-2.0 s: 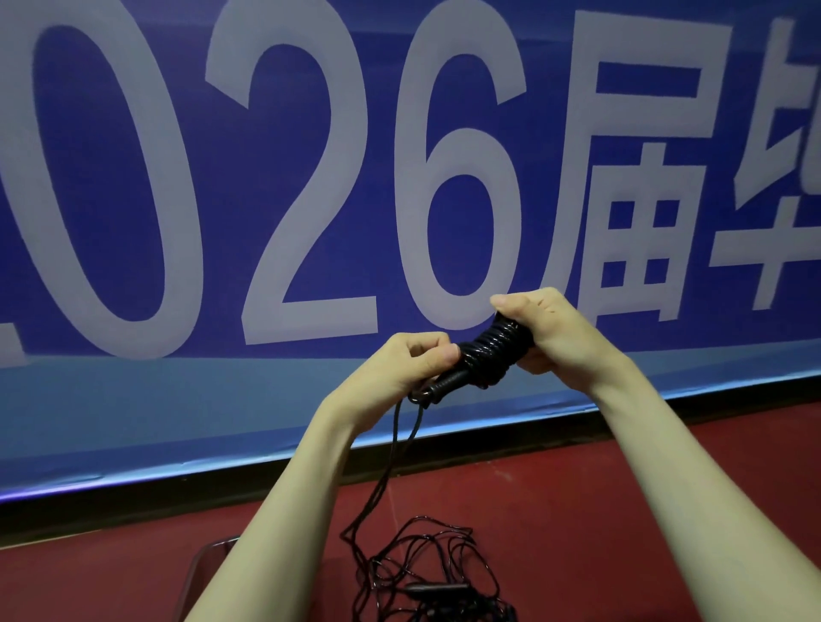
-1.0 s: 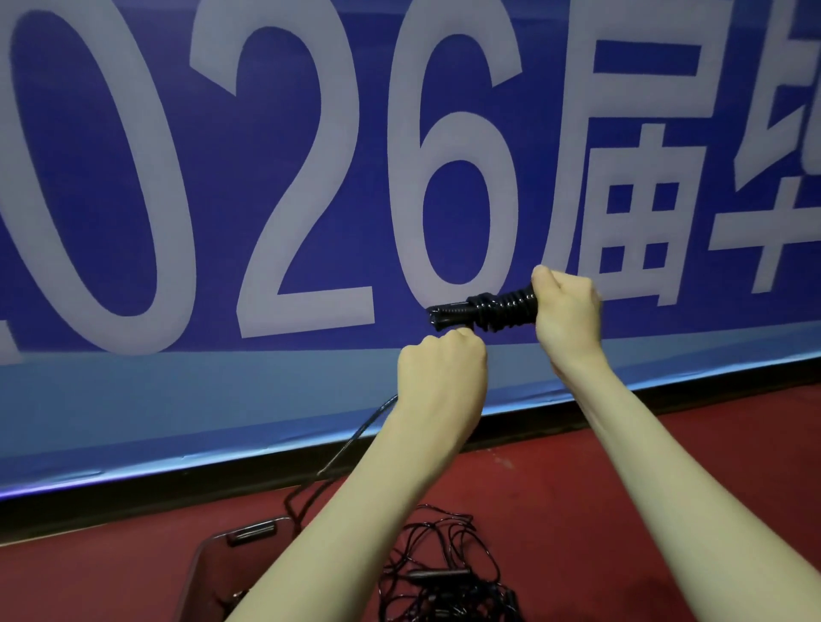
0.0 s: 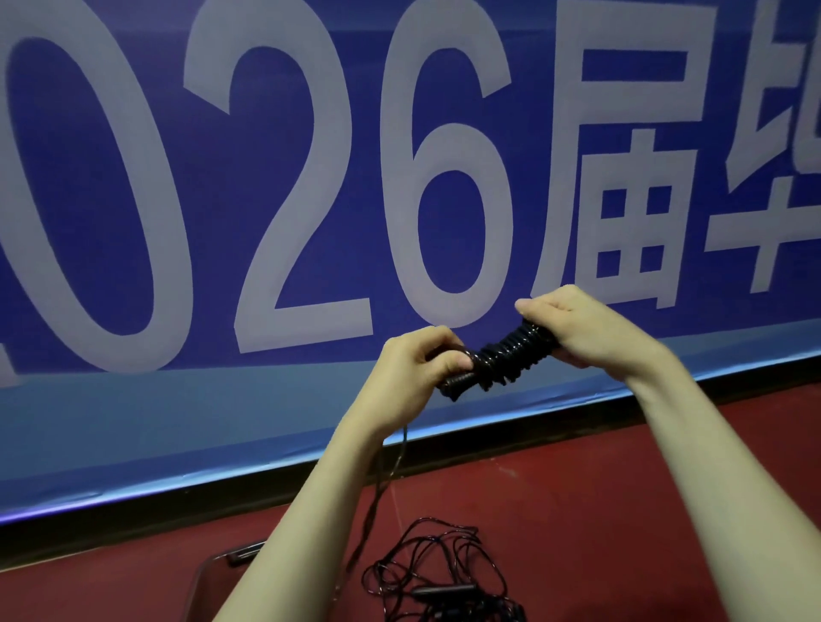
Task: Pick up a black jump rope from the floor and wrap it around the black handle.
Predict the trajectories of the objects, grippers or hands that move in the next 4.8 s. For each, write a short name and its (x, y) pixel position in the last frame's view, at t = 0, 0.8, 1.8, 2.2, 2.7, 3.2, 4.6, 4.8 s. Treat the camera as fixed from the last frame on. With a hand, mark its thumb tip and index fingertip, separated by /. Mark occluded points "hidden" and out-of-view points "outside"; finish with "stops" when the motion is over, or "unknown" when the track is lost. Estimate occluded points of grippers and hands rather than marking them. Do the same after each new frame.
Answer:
black jump rope: (505, 355) (479, 316) (469, 304) (449, 316) (443, 324) (439, 318) (444, 316) (434, 315)
left hand: (467, 360)/(465, 370) (437, 285)/(438, 306) (421, 277)/(438, 308) (419, 295)/(427, 302) (402, 299)/(407, 337) (416, 306)/(425, 339) (406, 286)/(441, 342) (406, 286)/(430, 340)
right hand: (515, 303)/(545, 333) (517, 257)/(517, 308) (518, 269)/(518, 311) (456, 313)/(489, 338) (445, 353)/(487, 332) (439, 351)/(477, 331) (475, 284)/(491, 327) (467, 286)/(474, 325)

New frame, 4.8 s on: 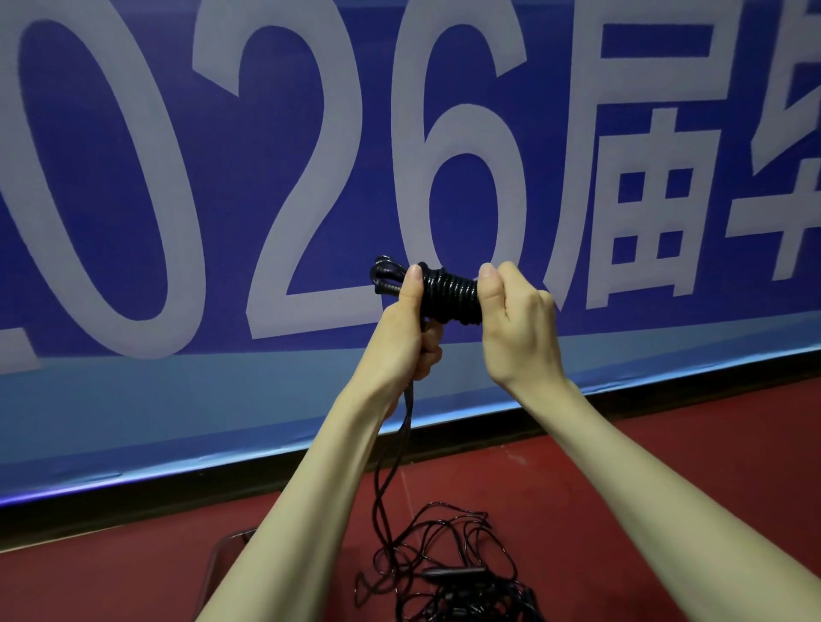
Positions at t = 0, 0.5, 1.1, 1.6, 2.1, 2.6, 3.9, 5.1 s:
black jump rope: (450, 296) (455, 307) (465, 315) (473, 343) (496, 362) (501, 292) (511, 365) (516, 313)
left hand: (421, 266)/(445, 321) (437, 283)/(443, 341) (442, 302)/(455, 356) (427, 332)/(411, 336) (453, 347)/(448, 370) (456, 307)/(475, 321) (462, 354)/(450, 365) (457, 328)/(439, 339)
right hand: (484, 266)/(491, 306) (469, 270)/(466, 297) (479, 283)/(471, 305) (482, 316)/(484, 338) (488, 331)/(490, 366) (510, 266)/(512, 293) (501, 335)/(513, 370) (532, 304)/(531, 314)

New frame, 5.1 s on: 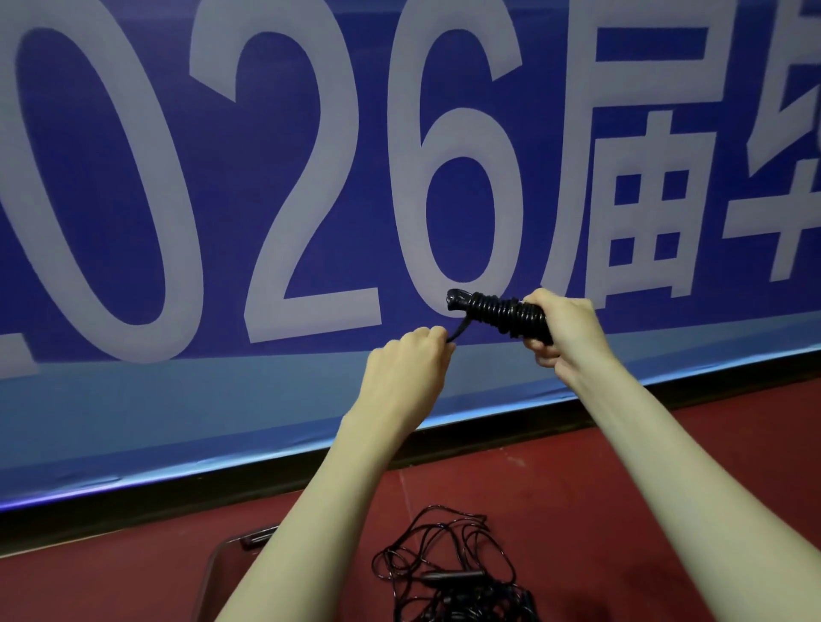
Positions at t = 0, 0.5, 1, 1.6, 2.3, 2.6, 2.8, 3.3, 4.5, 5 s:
black jump rope: (509, 317) (500, 352) (512, 356) (512, 310) (486, 342) (503, 368) (504, 358) (516, 291) (527, 295) (506, 357)
left hand: (450, 332)/(434, 343) (440, 351)/(430, 349) (451, 326)/(444, 349) (456, 333)/(467, 350) (427, 342)/(432, 349) (445, 349)/(444, 353) (445, 332)/(449, 340) (451, 290)/(473, 287) (457, 357)/(483, 358) (434, 323)/(458, 328)
right hand: (526, 307)/(525, 318) (505, 323)/(522, 351) (506, 323)/(514, 360) (526, 297)/(533, 311) (504, 311)/(504, 335) (501, 335)/(508, 364) (502, 322)/(498, 358) (541, 264)/(519, 279) (557, 284)/(549, 297) (506, 318)/(520, 344)

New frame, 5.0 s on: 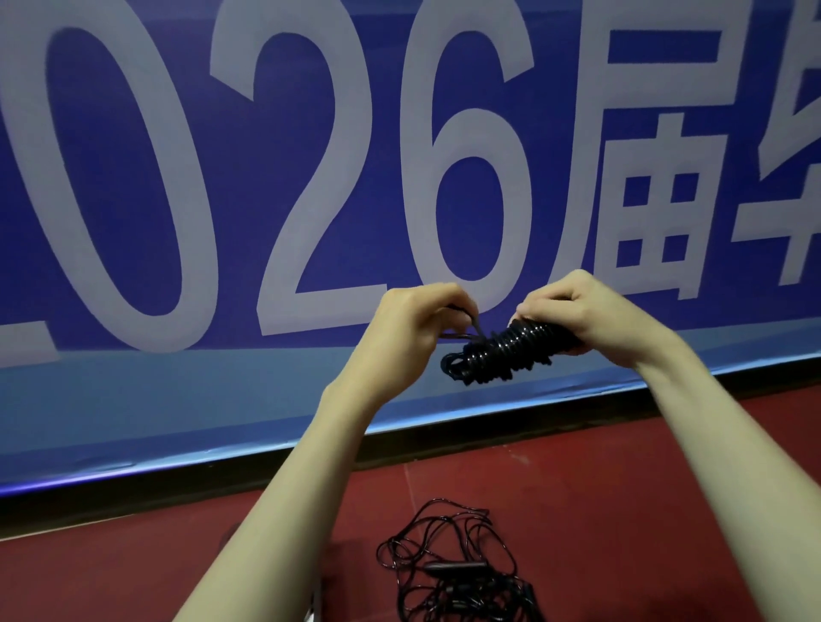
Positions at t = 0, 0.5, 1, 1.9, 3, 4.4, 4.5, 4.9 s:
black jump rope: (513, 349) (506, 310) (504, 298) (463, 309) (494, 295) (493, 308) (492, 310) (468, 364)
left hand: (445, 315)/(468, 320) (465, 277)/(487, 279) (452, 287)/(464, 263) (423, 279)/(418, 318) (448, 307)/(427, 334) (386, 318)/(398, 322) (401, 332)/(411, 340) (420, 340)/(443, 350)
right hand: (513, 312)/(527, 338) (518, 273)/(502, 304) (519, 275)/(521, 304) (470, 341)/(435, 263) (484, 285)/(481, 229) (480, 300)/(481, 263) (480, 300)/(482, 282) (459, 380)/(469, 364)

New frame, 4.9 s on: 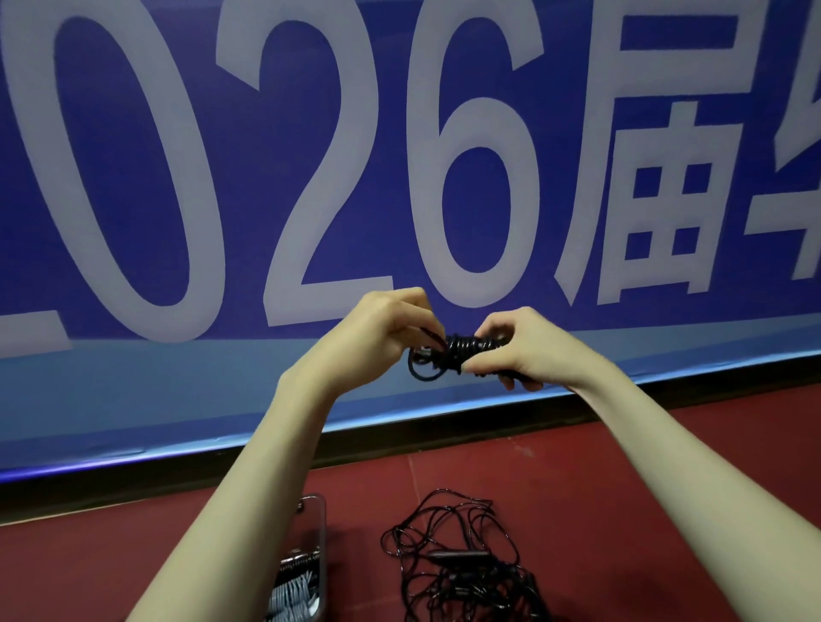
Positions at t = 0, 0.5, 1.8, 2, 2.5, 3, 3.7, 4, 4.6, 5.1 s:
black jump rope: (472, 354) (488, 343) (476, 400) (464, 401) (474, 276) (468, 296) (490, 343) (490, 372) (497, 436) (467, 481)
left hand: (424, 329)/(447, 339) (430, 301)/(428, 296) (468, 299)/(454, 324) (453, 303)/(430, 339) (426, 268)/(419, 284) (427, 272)/(424, 265) (462, 329)/(459, 328) (462, 354)/(460, 352) (470, 419)/(468, 417) (435, 464)/(444, 457)
right hand: (463, 370)/(474, 355) (497, 351)/(479, 358) (457, 387)/(476, 418) (452, 397)/(477, 411) (480, 250)/(448, 279) (466, 278)/(446, 224) (474, 366)/(477, 305) (479, 388)/(479, 342) (487, 451)/(482, 402) (458, 512)/(448, 448)

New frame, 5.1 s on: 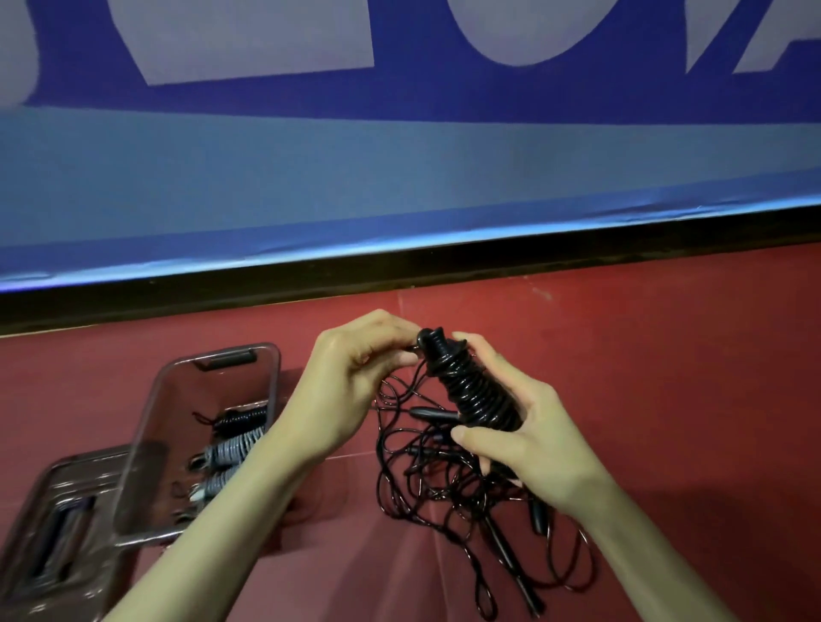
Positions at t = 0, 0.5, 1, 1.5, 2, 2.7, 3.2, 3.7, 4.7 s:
black jump rope: (473, 387) (419, 426) (429, 437) (434, 451) (433, 460) (440, 457) (440, 465) (439, 466) (419, 459)
left hand: (418, 352)/(435, 343) (365, 395)/(384, 401) (364, 403)/(385, 392) (390, 413)/(401, 416) (388, 432)/(390, 427) (398, 424)/(401, 423) (399, 438)/(418, 438) (398, 444)/(414, 449) (383, 444)/(379, 428)
right hand: (450, 432)/(445, 330) (413, 471)/(389, 376) (424, 484)/(405, 391) (431, 489)/(420, 396) (435, 495)/(420, 406) (447, 495)/(432, 404) (442, 500)/(425, 412) (439, 509)/(426, 422) (423, 491)/(415, 405)

